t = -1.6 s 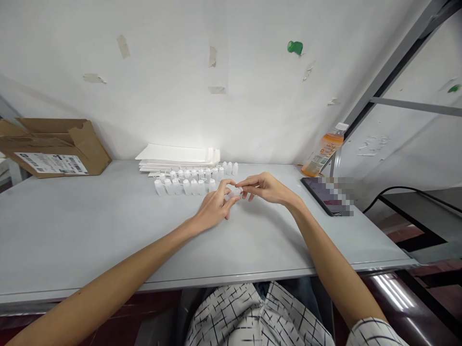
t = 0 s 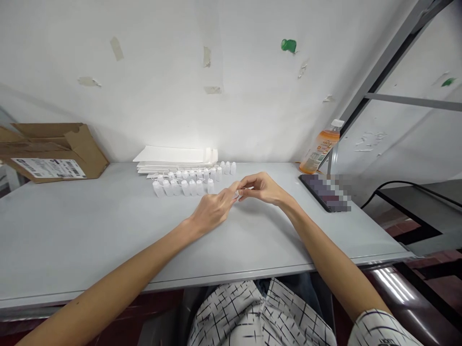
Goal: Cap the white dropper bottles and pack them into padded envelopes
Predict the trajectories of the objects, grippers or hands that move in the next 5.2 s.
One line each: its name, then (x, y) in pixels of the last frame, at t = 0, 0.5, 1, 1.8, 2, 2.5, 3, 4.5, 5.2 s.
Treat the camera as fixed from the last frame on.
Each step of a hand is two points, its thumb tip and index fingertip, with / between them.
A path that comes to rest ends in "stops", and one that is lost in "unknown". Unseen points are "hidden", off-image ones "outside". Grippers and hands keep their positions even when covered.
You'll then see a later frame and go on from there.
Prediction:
white dropper bottle: (234, 196) (232, 189) (232, 189) (247, 201) (240, 194) (236, 194) (235, 193) (237, 195) (239, 197)
white dropper tip with tether: (239, 194) (240, 185) (239, 186) (257, 198) (248, 190) (243, 191) (241, 191) (243, 190) hidden
left hand: (236, 198)/(238, 186) (237, 191)/(238, 193) (233, 192)/(237, 191) (244, 206)/(248, 201) (239, 199)/(242, 194) (235, 198)/(239, 194) (228, 195)/(236, 191) (246, 200)/(240, 194) (246, 200)/(239, 197)
right hand: (238, 194)/(236, 194) (240, 187)/(235, 185) (238, 187)/(238, 188) (246, 173)/(249, 178) (248, 177)/(247, 182) (243, 193)/(240, 192) (242, 193)/(243, 190) (261, 197)/(261, 197) (247, 195)/(242, 192)

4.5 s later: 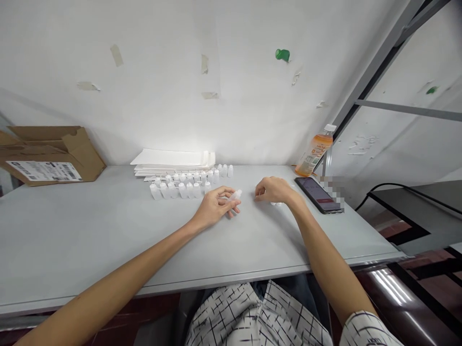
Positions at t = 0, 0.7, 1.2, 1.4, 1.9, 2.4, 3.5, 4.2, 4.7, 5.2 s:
left hand: (242, 202)/(236, 196) (243, 202)/(236, 199) (241, 199)/(236, 199) (242, 198)/(238, 201) (240, 202)/(235, 199) (238, 202)/(233, 199) (242, 201)/(235, 197) (237, 199)/(234, 195) (240, 201)/(233, 182) (236, 196)/(237, 185)
right hand: (258, 199)/(258, 199) (243, 198)/(239, 194) (240, 197)/(237, 194) (242, 197)/(237, 193) (233, 186)/(252, 202) (235, 194)/(243, 202) (232, 188)/(247, 203) (231, 190)/(246, 201) (245, 177)/(236, 178) (245, 180)/(240, 181)

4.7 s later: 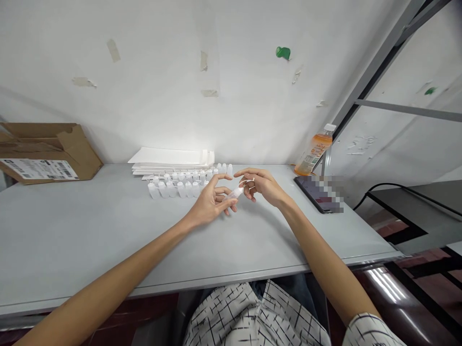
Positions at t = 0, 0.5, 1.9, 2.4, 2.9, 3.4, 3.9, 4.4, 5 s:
white dropper bottle: (233, 194) (231, 190) (229, 192) (230, 193) (229, 192) (229, 192) (229, 193) (228, 191) (227, 186)
small white cap: (240, 190) (236, 185) (235, 188) (235, 189) (235, 188) (235, 188) (234, 188) (233, 188) (231, 180)
left hand: (240, 200)/(232, 181) (235, 195)/(236, 184) (234, 194)/(238, 184) (234, 195)/(238, 187) (234, 194)/(238, 184) (234, 193)/(239, 184) (233, 195)/(237, 187) (232, 194)/(231, 183) (233, 192)/(223, 177)
right hand: (244, 176)/(236, 177) (245, 178)/(240, 180) (240, 181)/(237, 185) (239, 184)/(236, 188) (240, 181)/(237, 185) (240, 180)/(237, 186) (238, 183)/(235, 187) (237, 182)/(234, 187) (231, 187)/(229, 189)

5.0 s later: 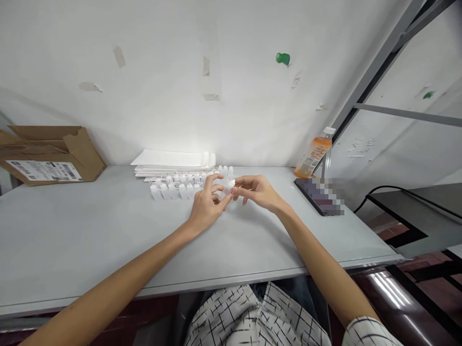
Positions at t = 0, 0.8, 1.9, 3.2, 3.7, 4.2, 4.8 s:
white dropper bottle: (228, 188) (215, 192) stops
white dropper bottle: (231, 172) (231, 172) (241, 196) (229, 200) (228, 198) (231, 202) (229, 203)
small white cap: (232, 183) (215, 187) stops
white dropper tip with tether: hidden hidden hidden (268, 187) (241, 195) (237, 199) (235, 200)
left hand: (234, 194)/(224, 179) (185, 157)/(189, 166) (238, 200)/(234, 195) (235, 204)/(233, 202) (231, 202)/(235, 203) (239, 202)/(232, 210) (236, 201)/(226, 210)
right hand: (232, 190)/(230, 191) (217, 192)/(216, 190) (245, 189)/(245, 190) (265, 183)/(269, 188) (246, 196)/(246, 200) (240, 199)/(241, 205) (239, 201)/(241, 207)

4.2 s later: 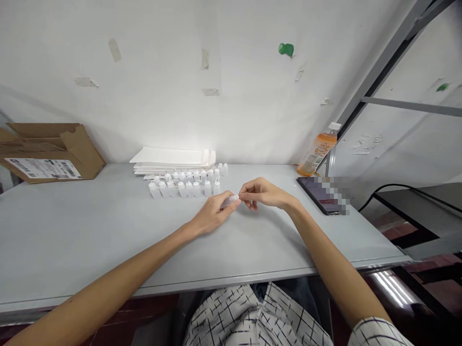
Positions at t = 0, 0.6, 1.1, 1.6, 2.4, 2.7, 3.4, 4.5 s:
left hand: (239, 200)/(233, 208) (236, 199)/(226, 208) (234, 200)/(225, 209) (231, 198)/(223, 207) (230, 197)/(225, 208) (227, 195)/(226, 206) (230, 195)/(232, 206) (230, 200)/(229, 208)
right hand: (240, 197)/(242, 203) (240, 199)/(242, 205) (236, 200)/(238, 206) (236, 197)/(229, 199) (234, 199)/(231, 202) (234, 198)/(232, 203) (238, 199)/(231, 198) (230, 199)/(235, 201)

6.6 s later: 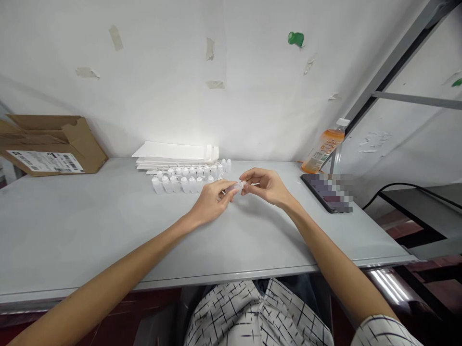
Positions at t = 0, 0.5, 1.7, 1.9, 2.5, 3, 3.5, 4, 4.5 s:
small white cap: hidden hidden hidden hidden hidden (278, 199) (278, 199) (259, 187) (243, 187)
left hand: (238, 189)/(241, 189) (234, 192)/(243, 188) (234, 190)/(239, 185) (231, 191)/(241, 186) (228, 192)/(243, 189) (238, 192)/(239, 187) stops
right hand: (241, 187)/(242, 183) (240, 190)/(241, 189) (241, 187)/(239, 188) (242, 188)/(241, 189) (244, 191)/(242, 190) (262, 176)/(261, 177) (278, 200)/(279, 199) (260, 182)/(260, 185) (244, 181)/(245, 184)

